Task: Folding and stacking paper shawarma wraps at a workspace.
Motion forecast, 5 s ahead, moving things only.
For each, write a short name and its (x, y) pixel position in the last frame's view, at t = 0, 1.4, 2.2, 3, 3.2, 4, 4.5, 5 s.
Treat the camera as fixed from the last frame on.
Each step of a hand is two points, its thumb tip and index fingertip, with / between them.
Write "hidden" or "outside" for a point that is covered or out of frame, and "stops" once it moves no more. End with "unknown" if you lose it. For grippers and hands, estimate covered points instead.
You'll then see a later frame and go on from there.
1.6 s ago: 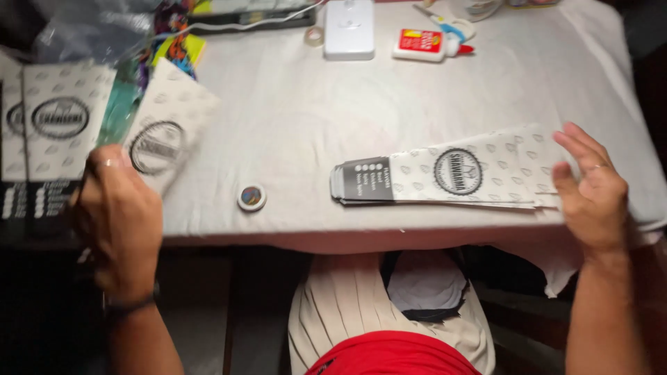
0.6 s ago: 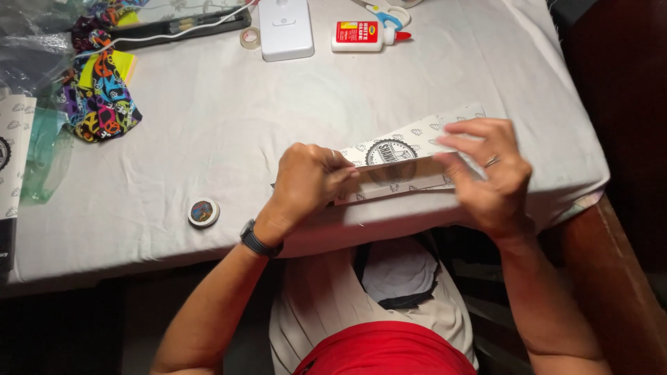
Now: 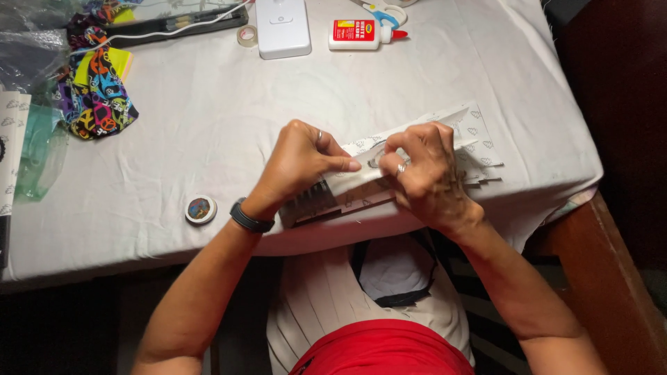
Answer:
bundle of printed shawarma wrappers: (375, 177) (451, 345) (389, 262) (377, 246) (377, 253) (389, 270) (403, 335) (397, 257)
printed paper shawarma wrapper: hidden hidden hidden hidden hidden (371, 191) (377, 143) (371, 143)
left hand: (357, 170)/(349, 162) (347, 122)/(340, 128) (369, 188)/(369, 165) (373, 232)/(370, 229) (377, 239)/(371, 233) (341, 162)/(341, 163) (370, 146)/(351, 156) (389, 269)/(371, 267)
right hand: (374, 161)/(388, 164) outside/(434, 369) (412, 249)/(412, 253) (395, 225)/(387, 221) (392, 225)/(384, 223) (405, 299)/(411, 286) (419, 352)/(426, 354) (420, 254)/(425, 265)

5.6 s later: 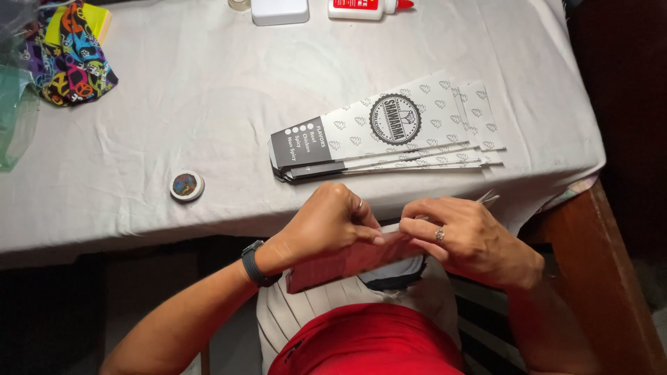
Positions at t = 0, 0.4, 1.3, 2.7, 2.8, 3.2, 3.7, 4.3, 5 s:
bundle of printed shawarma wrappers: (386, 247) (410, 268) (386, 242) (393, 305) (398, 320) (391, 270) (387, 235) (388, 245) (387, 239)
printed paper shawarma wrapper: hidden (367, 171) (369, 125) hidden hidden hidden hidden hidden hidden
left hand: (383, 241)/(376, 235) (347, 128)/(346, 133) (384, 214)/(374, 202) (353, 66)/(332, 76) (357, 77)/(340, 85) (392, 173)/(364, 169) (378, 236)/(372, 238) (392, 234)/(385, 233) (380, 238)/(376, 234)
right hand: (406, 234)/(395, 231) (426, 294)/(441, 284) (418, 234)/(412, 245) (421, 336)/(427, 332) (419, 327)/(426, 327) (417, 267)/(423, 280) (410, 231)/(401, 225) (407, 229)/(422, 232) (407, 226)/(407, 228)

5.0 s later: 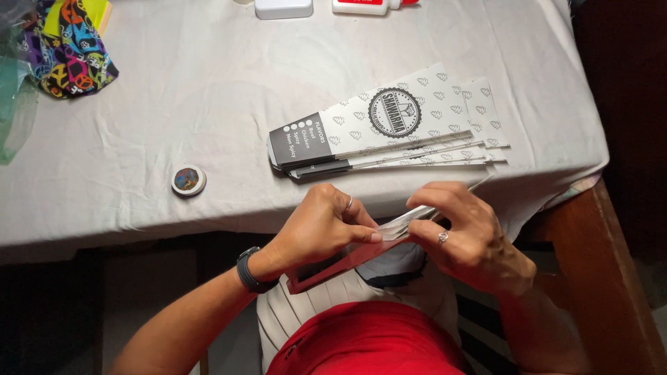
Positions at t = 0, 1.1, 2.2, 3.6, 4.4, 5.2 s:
bundle of printed shawarma wrappers: (388, 237) (391, 316) (392, 246) (390, 247) (384, 259) (398, 307)
left hand: (380, 237)/(376, 232) (343, 104)/(344, 116) (377, 247)/(368, 253) (384, 248)/(374, 245) (394, 258)/(378, 252) (362, 132)/(333, 135)
right hand: (408, 225)/(408, 227) (411, 339)/(399, 322) (440, 222)/(415, 234) (426, 222)/(407, 234) (411, 236)/(410, 238) (414, 313)/(419, 315)

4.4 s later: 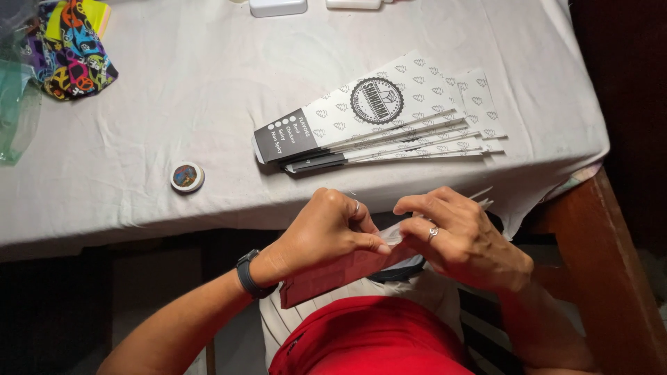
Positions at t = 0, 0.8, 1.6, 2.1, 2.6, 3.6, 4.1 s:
bundle of printed shawarma wrappers: (380, 252) (395, 299) (385, 242) (380, 239) (381, 245) (389, 235) (383, 236)
printed paper shawarma wrapper: hidden hidden hidden hidden (374, 197) (360, 102) (360, 102)
left hand: (391, 251)/(375, 246) (357, 127)/(328, 131) (377, 233)/(374, 234) (380, 235)/(369, 227) (359, 185)/(357, 189) (392, 238)/(376, 220) (377, 230)/(374, 227)
right hand: (407, 229)/(405, 231) (411, 304)/(416, 307) (410, 219)/(400, 227) (406, 217)/(393, 222) (409, 260)/(417, 255) (426, 231)/(409, 230) (406, 222)/(394, 215)

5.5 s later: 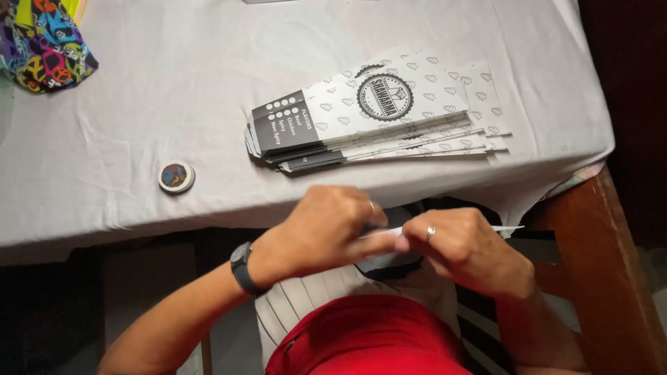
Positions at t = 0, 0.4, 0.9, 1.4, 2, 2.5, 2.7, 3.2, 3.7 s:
bundle of printed shawarma wrappers: (391, 240) (384, 242) (382, 243) (388, 301) (385, 226) (380, 241) (380, 241) (380, 284) (389, 295)
printed paper shawarma wrapper: hidden hidden hidden hidden hidden hidden hidden (364, 148) (364, 89)
left hand: (401, 239)/(376, 223) (376, 232)/(371, 232) (370, 210)/(361, 208) (341, 87)/(324, 97) (380, 233)/(362, 238) (382, 233)/(371, 228) (386, 236)/(370, 227) (336, 127)/(330, 128) (355, 112)/(325, 112)
right hand: (409, 237)/(407, 242) (408, 228)/(392, 218) (406, 238)/(421, 235) (397, 287)/(412, 304) (404, 216)/(395, 222) (396, 226)/(389, 217) (391, 230)/(388, 215) (393, 309)/(406, 301) (402, 290)/(410, 304)

